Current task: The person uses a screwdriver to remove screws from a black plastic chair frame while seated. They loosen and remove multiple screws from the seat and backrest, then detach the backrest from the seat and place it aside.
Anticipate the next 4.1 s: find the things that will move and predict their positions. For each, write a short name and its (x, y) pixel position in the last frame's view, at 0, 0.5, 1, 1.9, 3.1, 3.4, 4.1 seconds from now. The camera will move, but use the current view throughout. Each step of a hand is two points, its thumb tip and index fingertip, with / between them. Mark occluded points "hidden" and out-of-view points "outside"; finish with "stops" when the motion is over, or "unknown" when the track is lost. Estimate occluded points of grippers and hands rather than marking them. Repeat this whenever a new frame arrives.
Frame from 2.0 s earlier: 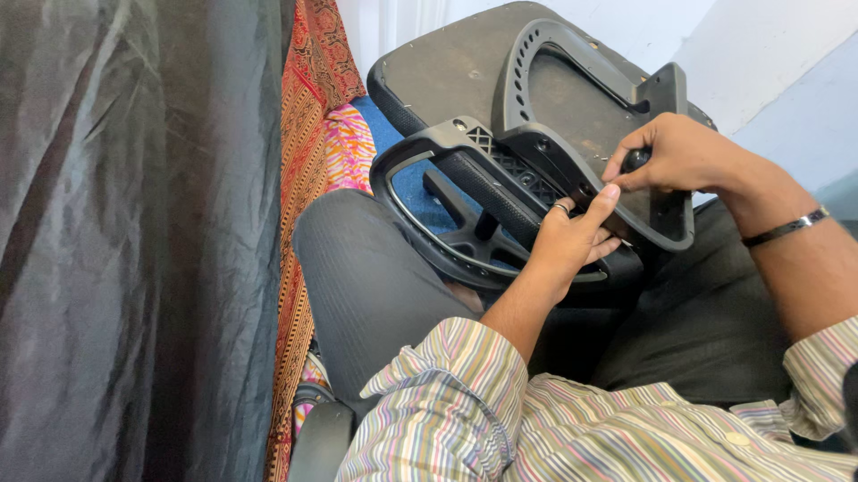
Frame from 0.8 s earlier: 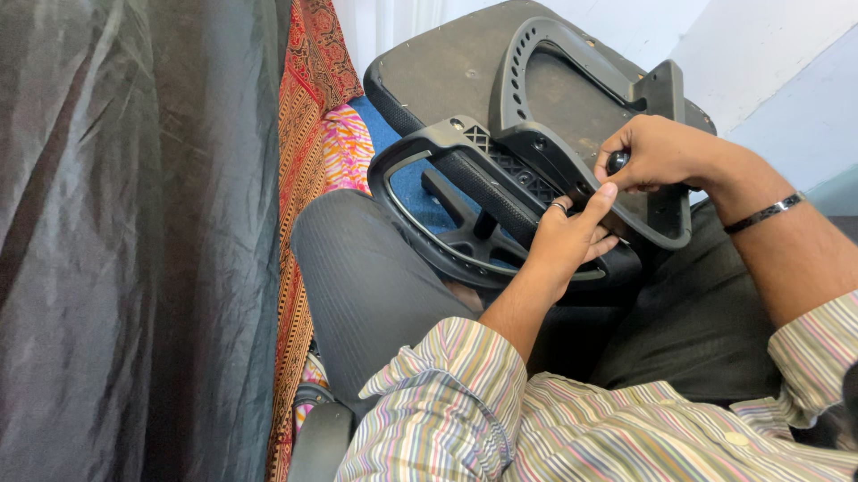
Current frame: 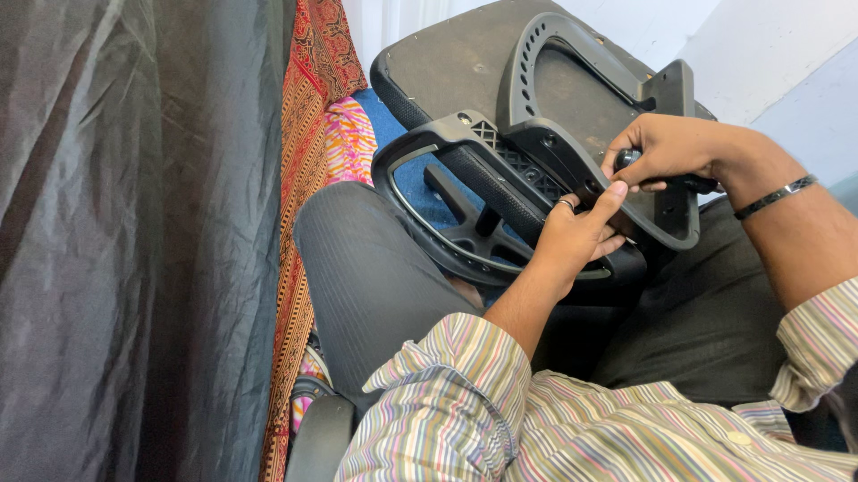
black-handled screwdriver: (677, 179) (670, 176) (665, 170) (708, 113) (723, 107) (711, 110) (706, 109)
right hand: (620, 190)/(613, 190) (616, 190)/(613, 191) (614, 187)/(608, 186) (649, 73)/(647, 75) (742, 118)/(819, 49) (733, 119)/(800, 51) (722, 108)/(790, 48)

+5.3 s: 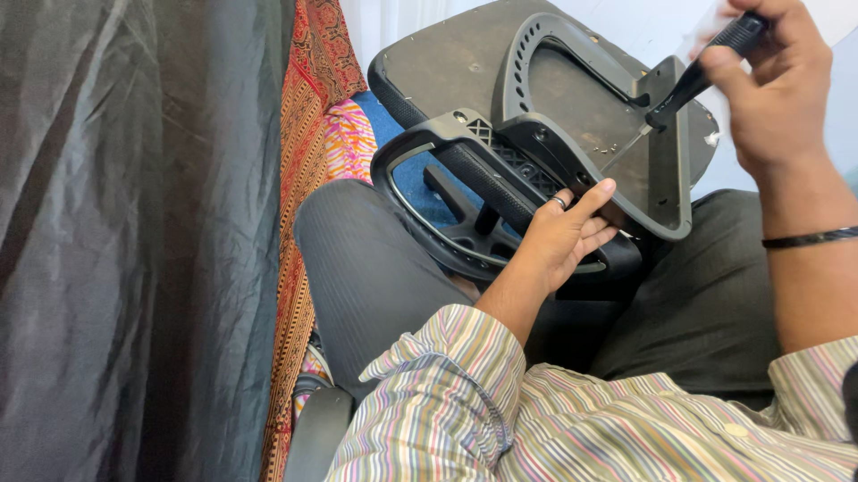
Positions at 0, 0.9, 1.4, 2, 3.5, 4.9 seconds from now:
black-handled screwdriver: (688, 86) (679, 91) (668, 80) (676, 91) (663, 95) (741, 76)
left hand: (605, 185)/(596, 189) (602, 186)/(592, 189) (603, 183)/(595, 189) (605, 185)/(597, 190) (607, 191)/(601, 193) (577, 173)/(601, 186)
right hand: (701, 57)/(726, 20) (690, 72)/(721, 28) (690, 67)/(709, 24) (680, 57)/(723, 12) (685, 80)/(708, 15) (753, 71)/(803, 17)

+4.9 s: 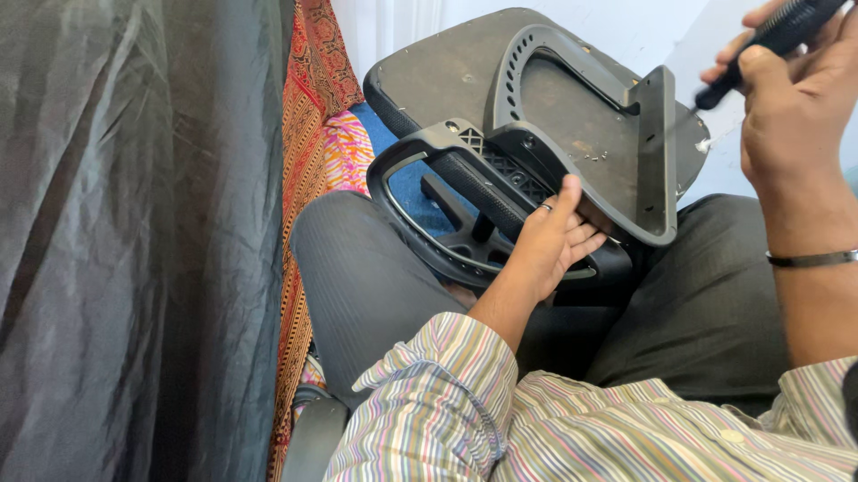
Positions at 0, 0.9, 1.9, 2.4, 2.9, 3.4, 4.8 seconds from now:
black plastic chair frame: (548, 147) (627, 182) (657, 208) (651, 203) stops
black-handled screwdriver: (727, 83) (699, 195) (661, 127) (747, 152) (615, 139) (663, 147) (661, 109)
left hand: (570, 179)/(594, 192) (514, 164)/(569, 194) (594, 189)/(595, 188) (586, 185)/(592, 190) (587, 182)/(595, 186) (591, 182)/(600, 184) (581, 185)/(568, 179)
right hand: (738, 78)/(784, 26) (673, 243)/(650, 203) (637, 147)/(630, 140) (593, 162)/(603, 150) (589, 169)/(591, 172) (595, 175)/(600, 175) (661, 90)/(676, 35)

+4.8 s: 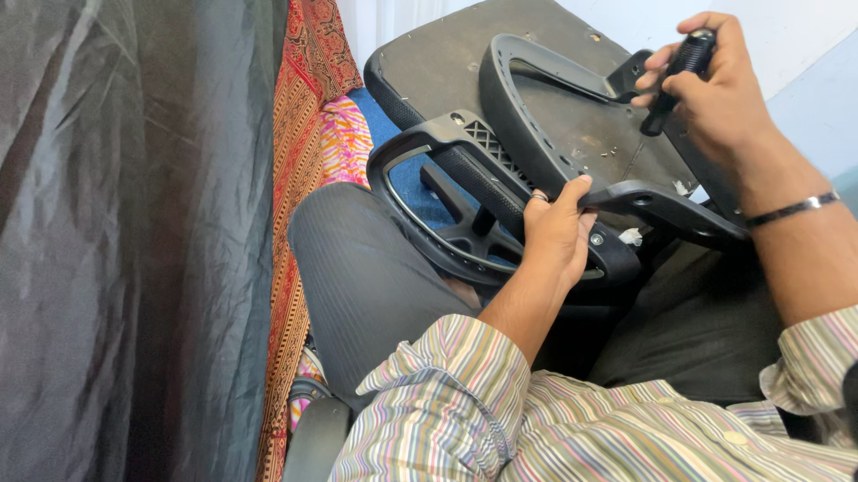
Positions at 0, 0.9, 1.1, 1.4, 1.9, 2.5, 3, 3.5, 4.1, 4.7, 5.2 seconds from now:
black plastic chair frame: (652, 197) (653, 199) (652, 198) (650, 198) (645, 201) (650, 219) (653, 221) (656, 214) (647, 208) stops
black-handled screwdriver: (666, 102) (687, 78) (685, 80) (690, 78) (678, 83) (677, 82) (682, 87) (677, 83) (666, 79) (682, 82) (677, 78)
small metal screw: (585, 169) (586, 170) (585, 170) (584, 168) (578, 170) (583, 183) (591, 188) (590, 182) (585, 178) (587, 178) (592, 175)
left hand: (583, 180)/(569, 173) (585, 180)/(573, 175) (584, 181)/(574, 176) (584, 179)/(573, 173) (577, 176)/(562, 171) (595, 196)/(572, 206) (597, 201)/(594, 200) (594, 191)/(594, 194) (607, 187)/(615, 190) (593, 183)/(605, 189) (591, 183)/(609, 194)
right hand: (666, 82)/(683, 24) (710, 59)/(759, 3) (703, 60)/(754, 7) (718, 56)/outside (693, 60)/(747, 1) (695, 48)/(716, 21) (705, 51)/(718, 12) (704, 57)/(721, 9) (678, 35)/outside (713, 15)/outside (721, 9)/outside

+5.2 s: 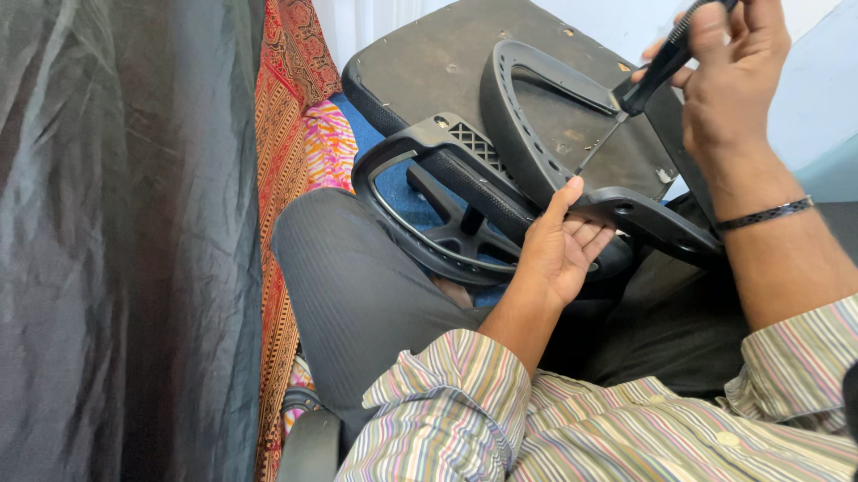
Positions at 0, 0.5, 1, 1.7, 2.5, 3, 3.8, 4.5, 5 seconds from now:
right hand: (693, 10)/outside (683, 29)/(712, 6) (681, 37)/(707, 0) (702, 34)/outside (670, 36)/outside (666, 44)/(679, 24) (708, 50)/(710, 12) (697, 46)/(701, 18) (689, 46)/(696, 13)

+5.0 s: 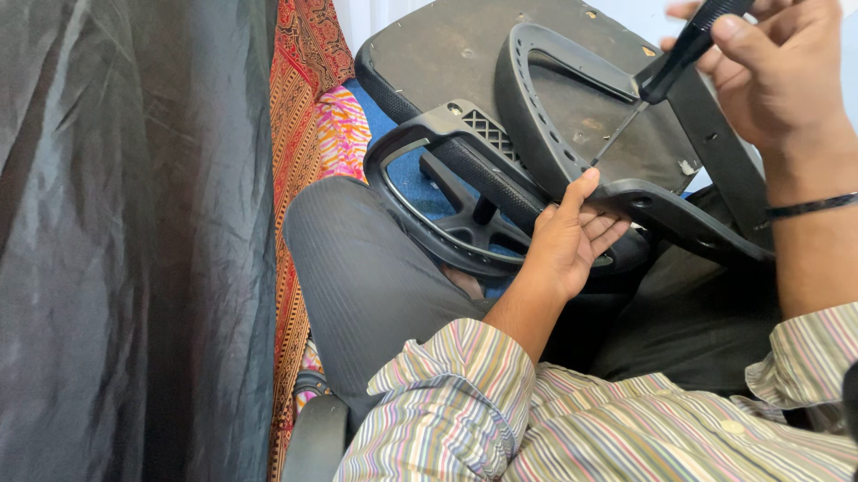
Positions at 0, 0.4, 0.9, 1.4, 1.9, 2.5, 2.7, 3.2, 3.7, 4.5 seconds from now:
black plastic chair frame: (652, 197) (650, 196) (651, 195) (648, 196) (654, 197) (597, 191) (601, 175) (619, 197) (631, 206) (628, 206)
black-handled screwdriver: (668, 71) (665, 71) (662, 69) (664, 72) (750, 124) (590, 159) (625, 146) (669, 171) (673, 100) (636, 121)
left hand: (592, 174)/(610, 188) (589, 175)/(604, 189) (591, 173)/(603, 189) (589, 174)/(602, 188) (594, 177)/(607, 187) (636, 207)/(637, 194) (630, 202)/(634, 202) (590, 157)/(571, 168) (587, 171)/(571, 177) (585, 172)/(568, 180)
right hand: (718, 29)/outside (695, 26)/outside (684, 45)/(706, 7) (692, 43)/outside outside/(731, 29) (576, 196)/(585, 151) (607, 191)/(607, 145) (661, 226)/(633, 188) (654, 120)/(648, 114) (621, 136)/(618, 129)

